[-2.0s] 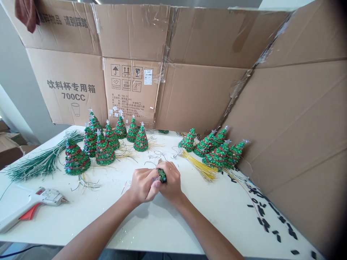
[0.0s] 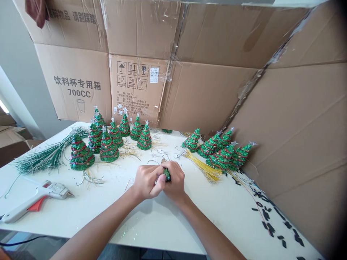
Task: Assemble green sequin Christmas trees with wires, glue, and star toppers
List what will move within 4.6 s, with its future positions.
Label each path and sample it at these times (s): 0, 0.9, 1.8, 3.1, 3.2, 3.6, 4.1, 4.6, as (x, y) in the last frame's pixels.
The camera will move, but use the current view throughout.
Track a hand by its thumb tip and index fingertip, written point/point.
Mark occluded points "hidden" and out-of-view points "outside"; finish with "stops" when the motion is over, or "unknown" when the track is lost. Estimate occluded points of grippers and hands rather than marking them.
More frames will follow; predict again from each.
left hand: (164, 174)/(158, 183) (163, 170)/(156, 182) (167, 175)/(158, 183) (164, 171)/(160, 177) (164, 171)/(160, 177) (165, 171)/(161, 177) stops

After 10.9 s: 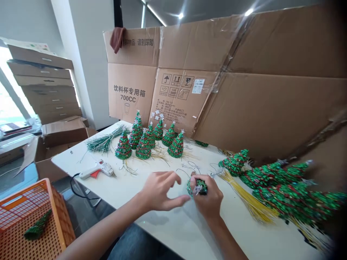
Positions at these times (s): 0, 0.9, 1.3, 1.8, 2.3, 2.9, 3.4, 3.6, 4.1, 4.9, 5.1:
green sequin Christmas tree: (196, 188) (139, 187) (133, 188) (136, 188) (136, 188) (136, 188) (136, 188) (136, 188) (136, 188) (128, 184) (117, 178)
white hot glue gun: (99, 169) (96, 171) (90, 174) (81, 199) (99, 219) (185, 221) (179, 214) (180, 211) (163, 204) (156, 202) (158, 204)
silver star topper: (197, 190) (153, 166) (139, 167) (139, 167) (139, 167) (139, 167) (139, 167) (139, 167) (139, 167) (130, 168) (128, 184)
left hand: (188, 197)/(179, 186) (92, 176)/(91, 173) (86, 180)/(86, 184) (89, 212)/(77, 211) (81, 229)/(87, 220) (118, 205)/(120, 202) (119, 202)/(121, 204) (107, 188)/(108, 191) (105, 177)/(102, 167) (133, 190)/(122, 175) (127, 187)/(116, 171)
right hand: (194, 179)/(193, 179) (139, 166)/(140, 172) (126, 174)/(133, 170) (112, 243)/(119, 229) unknown

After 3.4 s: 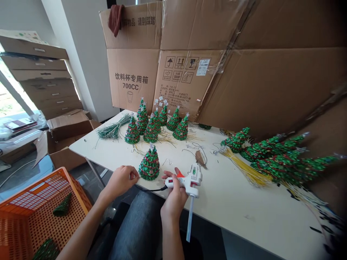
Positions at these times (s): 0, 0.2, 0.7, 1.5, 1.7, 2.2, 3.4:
green sequin Christmas tree: (150, 165) (150, 165) (150, 165) (142, 162) (133, 157) (121, 148) (117, 148)
white hot glue gun: (189, 181) (190, 179) (175, 175) (169, 174) (171, 175) (164, 180) (160, 186)
silver star topper: (152, 147) (152, 147) (152, 147) (143, 149) (143, 161) (133, 168) (139, 172)
left hand: (136, 177)/(137, 179) (125, 166)/(125, 169) (122, 157)/(118, 150) (148, 167)/(137, 156) (143, 164)/(132, 151) (127, 153)/(121, 141) (119, 151)/(122, 144)
right hand: (174, 173)/(177, 168) (174, 173)/(176, 168) (164, 172)/(164, 166) (158, 173)/(157, 167) (161, 176)/(159, 167) (154, 179)/(148, 179) (150, 182)/(147, 197)

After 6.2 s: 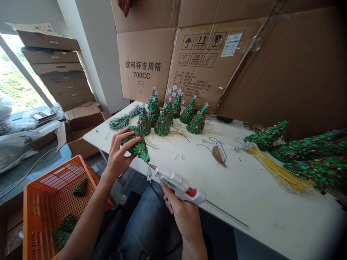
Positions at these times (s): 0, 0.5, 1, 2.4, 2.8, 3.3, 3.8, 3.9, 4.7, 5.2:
green sequin Christmas tree: (136, 144) (134, 143) (133, 142) (138, 147) (140, 148) (141, 148) (144, 150) (147, 151) (153, 161) (154, 162)
white hot glue gun: (181, 182) (190, 178) (178, 167) (157, 164) (157, 164) (157, 164) (161, 158) stops
silver star topper: (150, 174) (151, 167) (147, 159) (152, 159) (157, 160) (159, 162) (168, 169) (170, 172) (185, 177) (183, 176)
left hand: (138, 148)/(140, 137) (137, 147)/(137, 135) (139, 147)/(134, 133) (149, 153)/(141, 135) (151, 155)/(143, 136) (150, 153)/(144, 136) (150, 155)/(148, 140) (150, 156)/(150, 142) (152, 164)/(157, 153) (152, 165)/(160, 154)

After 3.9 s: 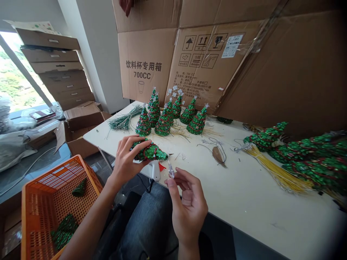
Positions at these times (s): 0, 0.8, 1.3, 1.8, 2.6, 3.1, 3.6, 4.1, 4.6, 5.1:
green sequin Christmas tree: (147, 151) (154, 161) (154, 162) (156, 164) (160, 169) (159, 167) (157, 166) (169, 176) (168, 199) (157, 212)
silver star topper: (171, 172) (186, 177) (184, 176) (182, 177) (189, 182) (188, 180) (182, 176) (197, 160) (195, 158) (173, 162)
left hand: (151, 156)/(151, 142) (153, 164)/(158, 153) (153, 165)/(161, 154) (156, 169)/(161, 156) (160, 170)/(166, 161) (160, 172)/(164, 160) (155, 168)/(162, 159) (174, 186)/(176, 159) (178, 206)/(172, 164) (177, 189)/(172, 156)
right hand: (169, 179)/(175, 170) (189, 178)/(193, 176) (183, 180)/(187, 175) (183, 182)/(183, 178) (192, 182)/(193, 183) (186, 180)/(189, 183) (183, 177)/(184, 177) (181, 185)/(192, 165) (191, 175)/(197, 161) (175, 180)/(178, 159)

